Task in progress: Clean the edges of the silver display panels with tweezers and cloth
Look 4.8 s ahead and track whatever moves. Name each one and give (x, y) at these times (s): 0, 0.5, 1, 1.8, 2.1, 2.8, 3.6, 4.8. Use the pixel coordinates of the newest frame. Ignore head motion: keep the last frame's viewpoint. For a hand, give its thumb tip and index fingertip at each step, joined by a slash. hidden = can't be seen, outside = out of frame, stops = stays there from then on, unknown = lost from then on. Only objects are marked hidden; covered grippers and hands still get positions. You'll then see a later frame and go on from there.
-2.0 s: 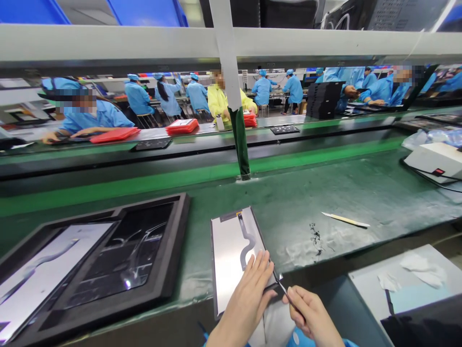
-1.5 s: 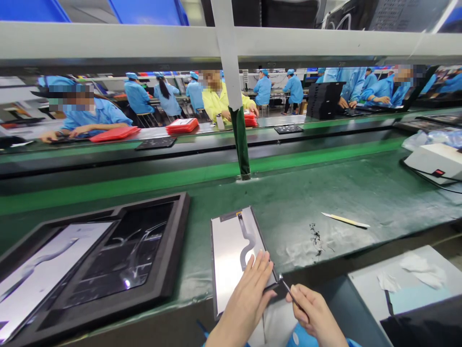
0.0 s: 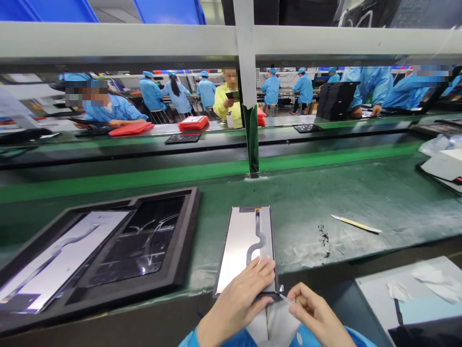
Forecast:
silver display panel with flex cable: (248, 252) (248, 251) (248, 252) (248, 251) (248, 251) (248, 251) (249, 242) (249, 242)
metal tweezers: (290, 302) (289, 298) (291, 294) (299, 273) (305, 260) (320, 241) (345, 251) (360, 239)
left hand: (271, 296)/(278, 275) (270, 297)/(271, 290) (270, 297)/(271, 290) (270, 296)/(270, 290) (269, 296)/(269, 290) (280, 282)/(279, 274) (306, 206)/(310, 212) (313, 220)/(318, 222)
right hand: (287, 299)/(290, 312) (289, 292)/(289, 309) (290, 289)/(290, 306) (298, 265)/(296, 282) (307, 252)/(304, 267) (318, 240)/(316, 246) (349, 252)/(340, 260) (350, 234)/(336, 232)

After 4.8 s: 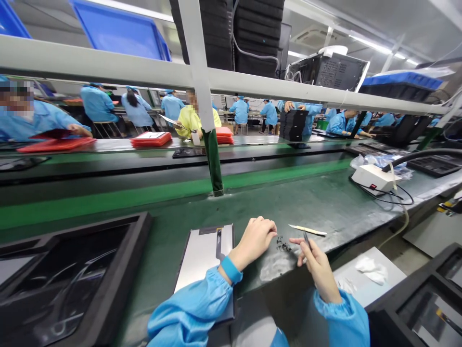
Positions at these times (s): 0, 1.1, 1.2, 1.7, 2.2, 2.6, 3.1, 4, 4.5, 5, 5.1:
silver display panel with flex cable: (206, 269) (207, 278) (207, 277) (207, 275) (208, 275) (208, 274) (208, 277) (212, 278) stops
metal tweezers: (308, 244) (269, 290) (261, 302) (253, 318) (246, 313) (245, 311) (244, 319) (238, 335) (238, 335) (235, 336) (234, 336)
left hand: (272, 233)/(276, 234) (237, 325)/(229, 277) (238, 323)/(234, 285) (230, 325)/(231, 303) (230, 325)/(228, 302) (230, 326)/(228, 303) (224, 329)/(226, 305) (221, 344)/(222, 314) (218, 346)/(221, 312) outside/(219, 330) outside/(221, 328)
right hand: (299, 241)/(291, 241) (268, 289)/(266, 291) (260, 302)/(257, 304) (252, 318)/(248, 321) (248, 311)/(242, 315) (248, 310)/(242, 315) (243, 312)/(245, 328) (242, 336)/(234, 340) (238, 334)/outside (227, 334)/outside (228, 332)/outside

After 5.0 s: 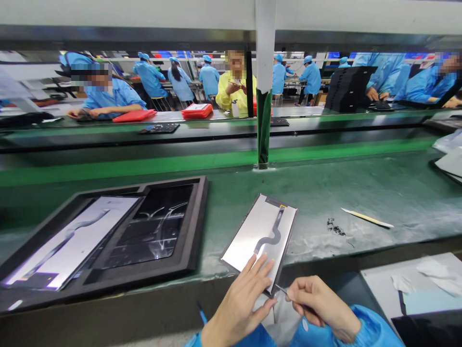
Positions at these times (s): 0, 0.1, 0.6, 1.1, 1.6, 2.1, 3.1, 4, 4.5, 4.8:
metal tweezers: (288, 293) (288, 293) (290, 292) (288, 293) (288, 294) (288, 293) (288, 292) (308, 270) (327, 251) (336, 248)
left hand: (271, 296)/(274, 284) (271, 296)/(276, 283) (270, 295)/(280, 283) (271, 296)/(273, 272) (270, 294)/(278, 284) (271, 293)/(276, 270) (261, 290)/(275, 271) stops
right hand: (283, 290)/(290, 302) (284, 289)/(288, 302) (286, 293)/(291, 306) (282, 287)/(287, 304) (280, 291)/(291, 298) (281, 290)/(290, 305) (288, 285)/(285, 303) (308, 265)/(301, 279) (332, 249)/(321, 260) (341, 242)/(329, 253)

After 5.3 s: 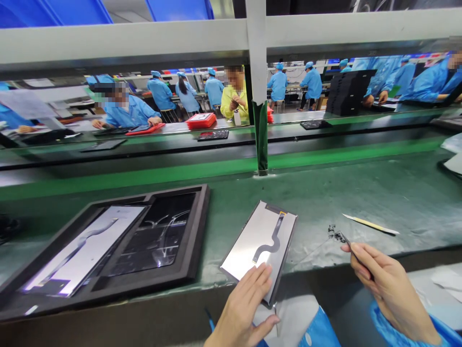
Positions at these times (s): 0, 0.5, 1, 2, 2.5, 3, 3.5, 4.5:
metal tweezers: (350, 248) (378, 235) (420, 226) (288, 287) (282, 285) (282, 292) (281, 285) (292, 283)
left hand: (276, 316)/(274, 280) (271, 307)/(274, 280) (273, 306)/(275, 281) (269, 264)/(273, 273) (273, 258)/(274, 266) (268, 276)/(273, 284) (260, 274)/(266, 281) (264, 263)/(278, 254)
right hand: (354, 242)/(344, 253) (381, 226)/(366, 234) (415, 217)/(401, 223) (287, 283)/(285, 297) (283, 282)/(282, 299) (282, 285)/(278, 303) (283, 283)/(276, 294) (293, 278)/(288, 294)

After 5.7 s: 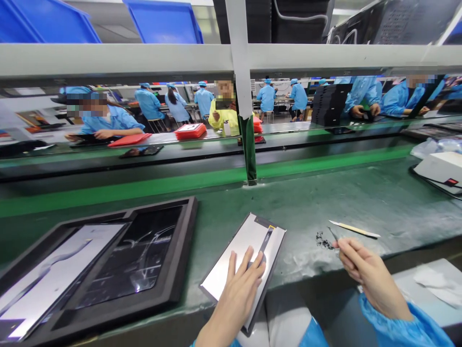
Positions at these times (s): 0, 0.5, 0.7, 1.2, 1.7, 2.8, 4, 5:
metal tweezers: (337, 239) (324, 247) (328, 255) (348, 263) (343, 264) (286, 306) (282, 307) (307, 290)
left hand: (254, 278)/(267, 266) (306, 240)/(305, 242) (316, 241)/(312, 243) (315, 221)/(317, 226) (317, 224)/(321, 225) (242, 317)/(263, 293) (240, 322)/(261, 297) (228, 318)/(250, 305)
right hand: (339, 239)/(333, 248) (321, 254)/(321, 256) (323, 254)/(322, 258) (345, 264)/(342, 265) (341, 268)/(338, 267) (286, 314)/(281, 309) (284, 311)/(278, 313) (304, 296)/(302, 294)

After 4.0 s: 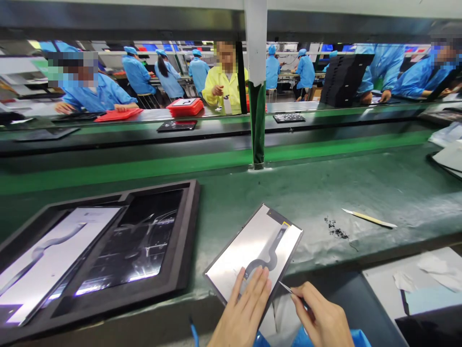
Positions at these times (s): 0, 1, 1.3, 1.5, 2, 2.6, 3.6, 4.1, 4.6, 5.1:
metal tweezers: (293, 293) (318, 278) (320, 280) (318, 276) (316, 275) (315, 273) (317, 274) (315, 272) (315, 273) (319, 275)
left hand: (251, 306)/(271, 282) (238, 301)/(259, 290) (254, 297)/(265, 276) (290, 285)/(291, 261) (290, 273)/(295, 255) stops
right hand: (296, 297)/(288, 298) (317, 284)/(313, 281) (319, 283)/(315, 285) (320, 283)/(314, 282) (321, 278)/(312, 279) (315, 272)/(319, 289) (318, 274)/(314, 281) (316, 270)/(319, 287) (312, 271)/(319, 288) (319, 274)/(316, 282)

